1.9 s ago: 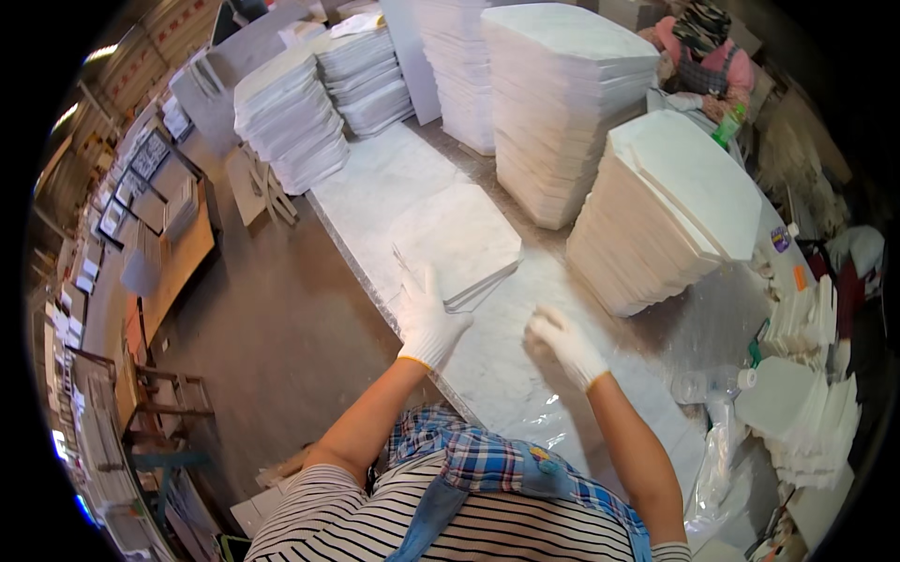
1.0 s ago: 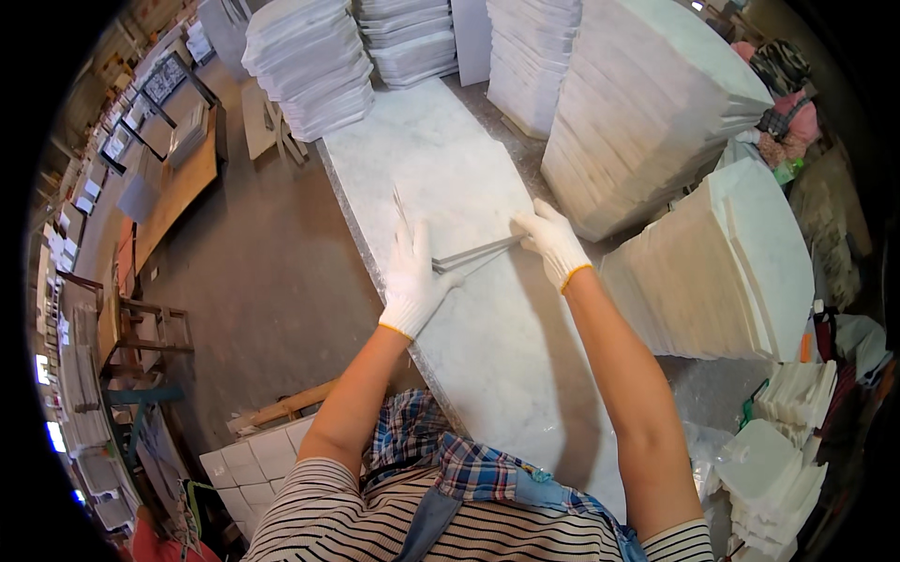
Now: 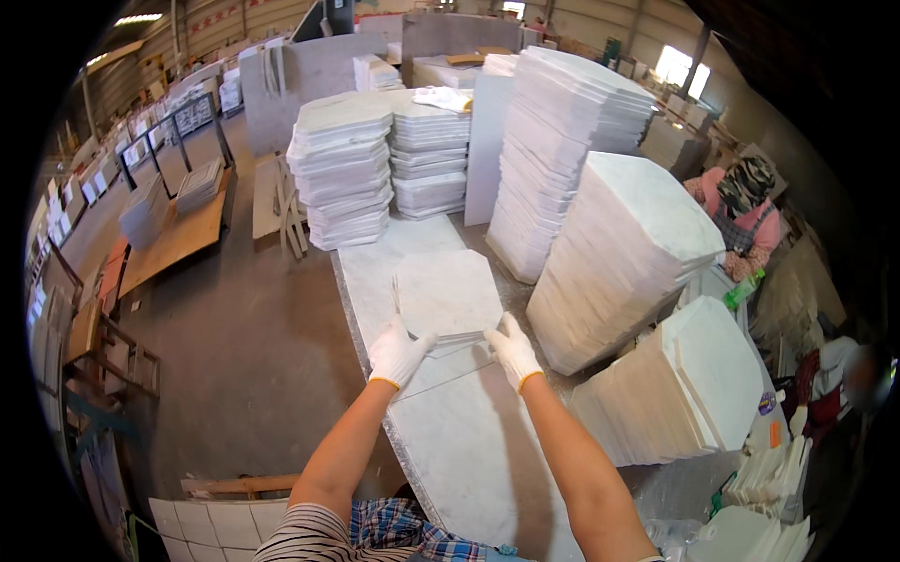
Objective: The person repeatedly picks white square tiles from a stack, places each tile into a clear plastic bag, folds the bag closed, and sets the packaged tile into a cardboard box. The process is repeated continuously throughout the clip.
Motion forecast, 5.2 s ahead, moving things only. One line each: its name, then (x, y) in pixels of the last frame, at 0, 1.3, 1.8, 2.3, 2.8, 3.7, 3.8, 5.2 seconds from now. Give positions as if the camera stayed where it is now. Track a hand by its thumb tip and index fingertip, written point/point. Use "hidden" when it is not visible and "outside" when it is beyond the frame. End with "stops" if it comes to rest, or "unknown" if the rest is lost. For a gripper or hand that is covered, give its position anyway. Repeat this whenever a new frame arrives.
white octagonal marble tile: (446, 292) (432, 387) (461, 446) (470, 461) (473, 478) hidden hidden hidden
white octagonal marble tile: (717, 365) (717, 365) (717, 365) (715, 366) (721, 359) (555, 521) (551, 521) (560, 538)
left hand: (431, 338)/(393, 306) (408, 365)/(435, 360) (438, 425)/(461, 421) (461, 441)/(483, 440) (468, 451)/(491, 450) (508, 463)/(531, 464) (509, 464)/(531, 466) unknown
right hand: (486, 329)/(504, 312) (451, 432)/(464, 429) (523, 538)/(543, 508) (754, 398)/(744, 393) (756, 382)/(751, 374) (613, 547)/(617, 534) (605, 546)/(607, 535) outside/(573, 561)

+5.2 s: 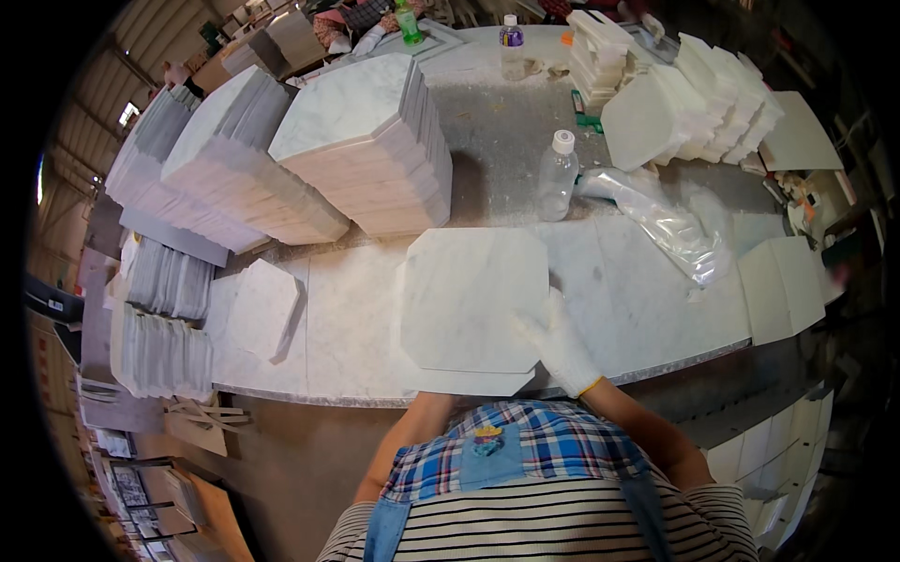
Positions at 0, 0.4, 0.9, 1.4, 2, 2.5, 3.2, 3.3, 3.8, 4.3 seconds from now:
white octagonal marble tile: hidden (509, 319) (518, 339) (515, 304) hidden hidden hidden hidden hidden hidden
white octagonal marble tile: (475, 299) (511, 300) (517, 324) (514, 296) (520, 304) (517, 369) (518, 362) stops
clear plastic bag: (515, 284) (515, 284) (515, 284) (515, 284) (515, 284) (515, 284) (515, 284) (515, 284) (507, 270) (508, 265)
right hand: (517, 319)/(528, 294) (560, 324)/(574, 288) (563, 323)/(569, 295) (557, 311)/(569, 276) (573, 328)/(572, 305) (564, 381)/(577, 381) (575, 354)/(586, 348) (582, 329)/(586, 321) (522, 209)/(516, 192) (518, 208)/(519, 205)

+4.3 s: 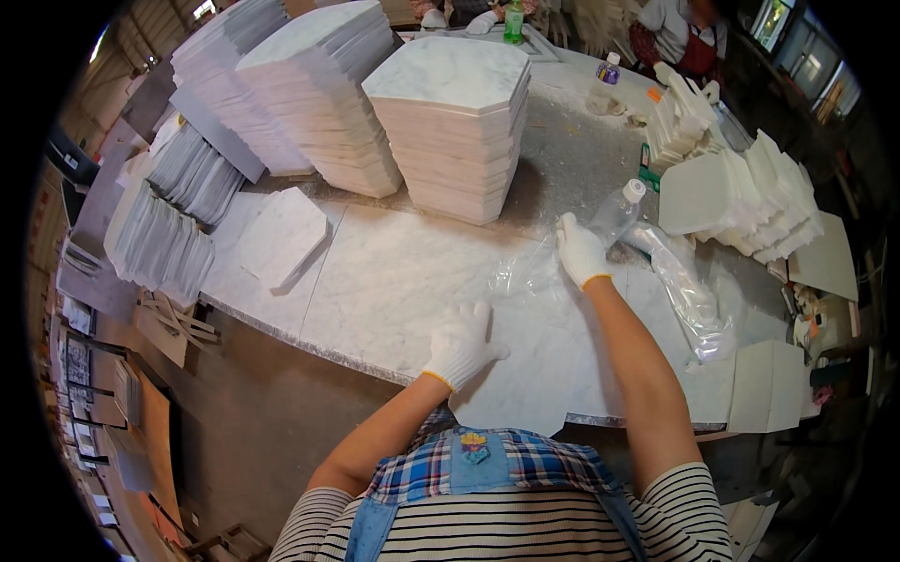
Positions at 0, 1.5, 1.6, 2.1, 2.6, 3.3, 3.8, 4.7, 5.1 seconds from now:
white octagonal marble tile: (515, 372) (510, 398) (510, 398) (517, 372) (528, 315) (531, 310) stops
clear plastic bag: (532, 281) (538, 374) (539, 373) (542, 356) (560, 324) (560, 332) (561, 333) (566, 327) (569, 311)
left hand: (502, 352)/(480, 305) (465, 422)/(471, 412) (463, 422)/(471, 412) (463, 404)/(473, 393) (469, 355)/(477, 342) (530, 369)/(554, 333) (529, 369)/(553, 334) (531, 368)/(551, 339) (537, 366)/(552, 343)
right hand: (561, 232)/(562, 230) (542, 430)/(536, 422) (544, 430)/(536, 423) (553, 417)/(544, 408) (563, 370)/(555, 355) (522, 407)/(538, 406) (543, 401)/(551, 404) (553, 392)/(543, 392) (562, 393)/(554, 382)

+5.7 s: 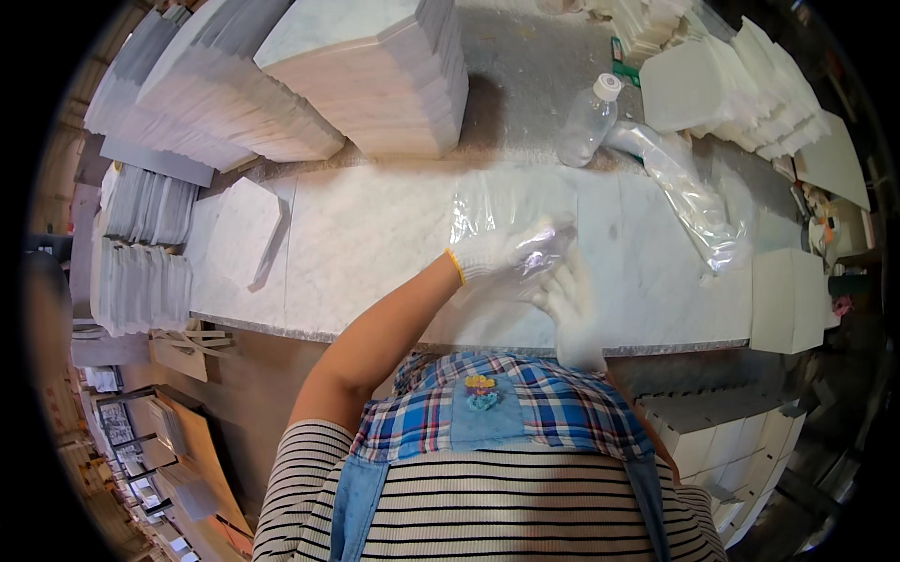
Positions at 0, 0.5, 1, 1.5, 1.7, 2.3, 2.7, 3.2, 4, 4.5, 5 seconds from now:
white octagonal marble tile: (515, 236) (516, 244) (518, 241) (510, 244) (503, 262) (479, 327) (506, 329) (660, 362) (756, 362) (756, 346) hidden
clear plastic bag: (510, 236) (516, 231) (515, 244) (507, 245) (500, 263) (476, 324) (506, 329) (660, 362) (756, 362) (756, 346) hidden
left hand: (547, 225)/(563, 227) (584, 198)/(589, 240) (550, 147)/(557, 156) (492, 316)/(505, 322) (485, 339)/(495, 348) (468, 367)/(476, 345) (471, 368)/(477, 328) (660, 357)/(657, 350) (721, 346)/(712, 348) (791, 278)/(793, 237) (785, 279)/(783, 225)
right hand: (548, 290)/(557, 255) (483, 319)/(473, 288) (513, 228)/(515, 194) (509, 213)/(511, 175) (506, 232)/(511, 193) (500, 314)/(531, 275) (549, 324)/(563, 307) (667, 389)/(660, 375) (757, 395)/(754, 384) (761, 362)/(758, 355) (745, 321)/(745, 316)

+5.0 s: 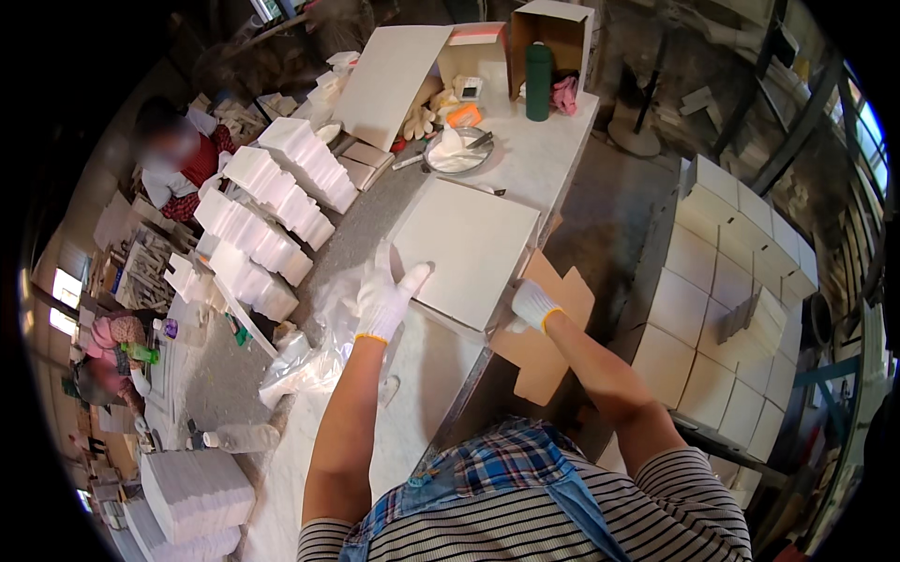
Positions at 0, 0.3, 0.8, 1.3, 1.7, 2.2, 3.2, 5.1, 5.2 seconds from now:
bundle of clear plastic bags: (323, 344) (323, 344) (323, 344) (323, 344) (330, 351) (328, 349) (294, 345) (305, 388) (303, 391)
left hand: (432, 269)/(384, 239) (433, 265)/(390, 239) (415, 323)/(386, 307) (395, 438)/(388, 428) (382, 466)/(384, 455) (390, 454)/(395, 445) (295, 393)/(313, 370) (290, 415)/(300, 413) (290, 418)/(301, 417)
right hand: (502, 299)/(505, 289) (524, 315)/(527, 306) (495, 407)/(510, 400) (349, 372)/(335, 356) (330, 369)/(329, 361) (315, 354)/(309, 342) (256, 265)/(270, 264) (287, 371)/(286, 370) (286, 369)/(284, 368)

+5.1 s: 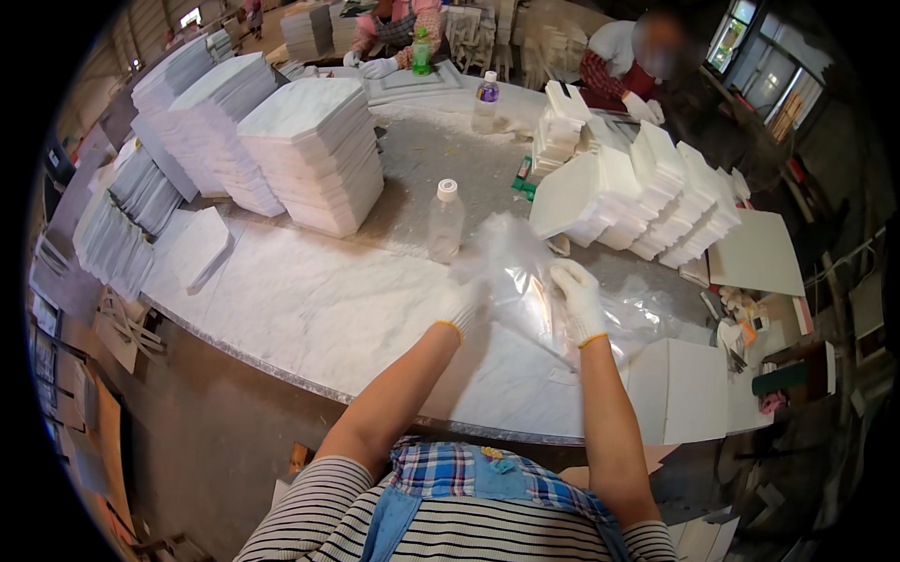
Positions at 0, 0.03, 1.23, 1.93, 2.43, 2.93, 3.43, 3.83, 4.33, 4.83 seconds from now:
bundle of clear plastic bags: (527, 288) (526, 288) (555, 292) (552, 296) (547, 307) (549, 296) (491, 305) stops
clear plastic bag: hidden hidden hidden (575, 284) (613, 302) (805, 283) (591, 361) (435, 372) (341, 349) (357, 347)
left hand: (484, 273)/(486, 282) (485, 275)/(483, 284) (514, 279)/(508, 294) (532, 278)/(516, 266) (489, 279)/(483, 281) (451, 269)/(445, 272) (547, 371)/(560, 258) (406, 313)/(416, 310) (334, 275)/(341, 286) (374, 291)/(382, 299)
right hand: (553, 272)/(547, 267) (558, 271)/(552, 266) (535, 299)/(533, 295) (601, 291)/(602, 282) (673, 276)/(671, 270) (875, 298)/(872, 287) (579, 309)/(570, 295) (445, 298)/(455, 265) (343, 407)/(371, 379) (315, 398)/(325, 379)

